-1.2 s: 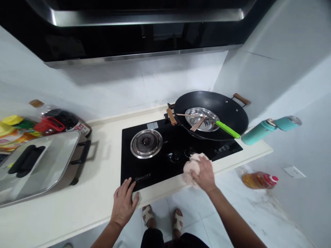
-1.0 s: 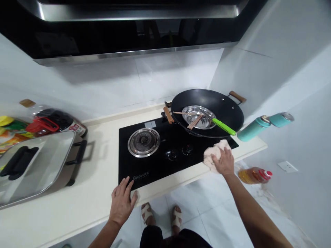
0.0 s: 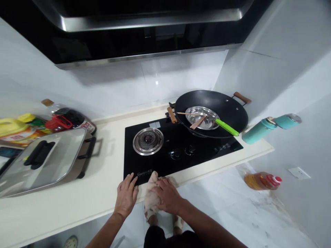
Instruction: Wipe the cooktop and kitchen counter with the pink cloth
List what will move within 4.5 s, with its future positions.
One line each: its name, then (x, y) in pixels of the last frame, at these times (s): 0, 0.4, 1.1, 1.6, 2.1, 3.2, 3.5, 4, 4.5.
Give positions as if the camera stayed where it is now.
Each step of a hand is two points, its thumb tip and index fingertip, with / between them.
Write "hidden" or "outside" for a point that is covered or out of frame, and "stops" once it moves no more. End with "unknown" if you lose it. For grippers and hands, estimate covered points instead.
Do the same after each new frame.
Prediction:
pink cloth: (154, 194) (158, 160) (163, 156) (169, 140) (159, 125) (131, 156) (135, 167) (132, 134) (151, 125)
left hand: (135, 187)/(137, 178) (134, 188)/(137, 179) (166, 174)/(169, 160) (173, 151)/(175, 141) (164, 129)/(163, 124) (137, 164)/(136, 157) (138, 181)/(136, 172) (135, 136)/(136, 135) (156, 126)/(156, 125)
right hand: (154, 209)/(150, 191) (156, 169)/(155, 156) (196, 154)/(201, 150) stops

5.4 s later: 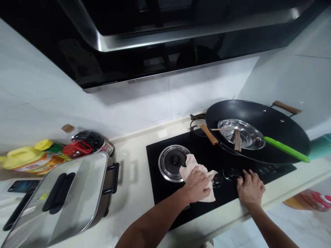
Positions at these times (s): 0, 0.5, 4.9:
pink cloth: (198, 178) (173, 196) outside
left hand: (210, 189)/(210, 184) (180, 209)/(188, 199) outside

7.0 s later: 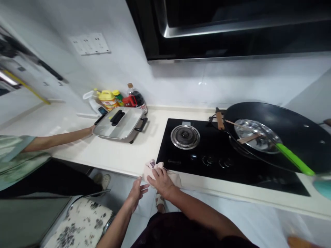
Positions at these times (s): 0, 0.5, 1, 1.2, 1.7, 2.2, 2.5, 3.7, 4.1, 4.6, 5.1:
pink cloth: (157, 174) (193, 182) (237, 188) (259, 193) (303, 214) (282, 194) (255, 192) (234, 181) (249, 182) (223, 151) (216, 142)
left hand: (140, 174)/(143, 178) (147, 172)/(148, 175) (164, 175)/(160, 175) (169, 175)/(164, 174) (169, 174)/(164, 172) (172, 173)/(167, 173) (172, 173)/(167, 172) (160, 164)/(158, 158) (160, 165)/(158, 158) stops
right hand: (152, 180)/(149, 177) (191, 186)/(186, 183) (242, 198)/(232, 190) (263, 205)/(252, 192) (312, 223)/(322, 210) (273, 187)/(286, 188) (256, 184)/(261, 183) (233, 177)/(231, 168) (247, 170)/(245, 164) (219, 148)/(216, 144) (207, 135)/(211, 130)

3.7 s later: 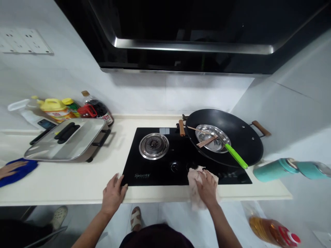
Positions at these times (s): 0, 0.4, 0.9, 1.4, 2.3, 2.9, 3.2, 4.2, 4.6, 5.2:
pink cloth: (200, 185) (212, 183) (190, 157) (184, 149) (157, 172) (185, 153) (186, 159) (183, 155) (182, 153) (162, 171)
right hand: (198, 181)/(197, 173) (209, 172)/(208, 167) (186, 155)/(184, 151) (176, 143)/(179, 137) (144, 184)/(146, 172) (181, 152)/(183, 145) (185, 165)/(185, 155) unknown

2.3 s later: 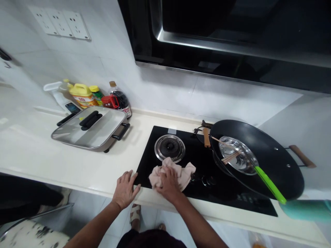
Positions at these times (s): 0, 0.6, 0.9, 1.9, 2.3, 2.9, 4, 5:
pink cloth: (171, 176) (202, 162) (203, 169) (200, 164) (199, 162) (176, 176) (226, 201) (193, 164)
right hand: (156, 186)/(159, 173) (198, 160)/(201, 153) (201, 175)/(201, 164) unknown

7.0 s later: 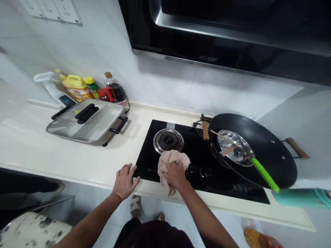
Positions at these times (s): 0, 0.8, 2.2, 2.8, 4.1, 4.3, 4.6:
pink cloth: (172, 168) (151, 173) (171, 185) (203, 155) (220, 176) (217, 189) (180, 186)
right hand: (165, 172)/(167, 167) (144, 184)/(145, 170) (166, 196)/(167, 180) (202, 160)/(201, 152) (215, 171)/(218, 170) (212, 183)/(216, 180) (173, 187)/(175, 179)

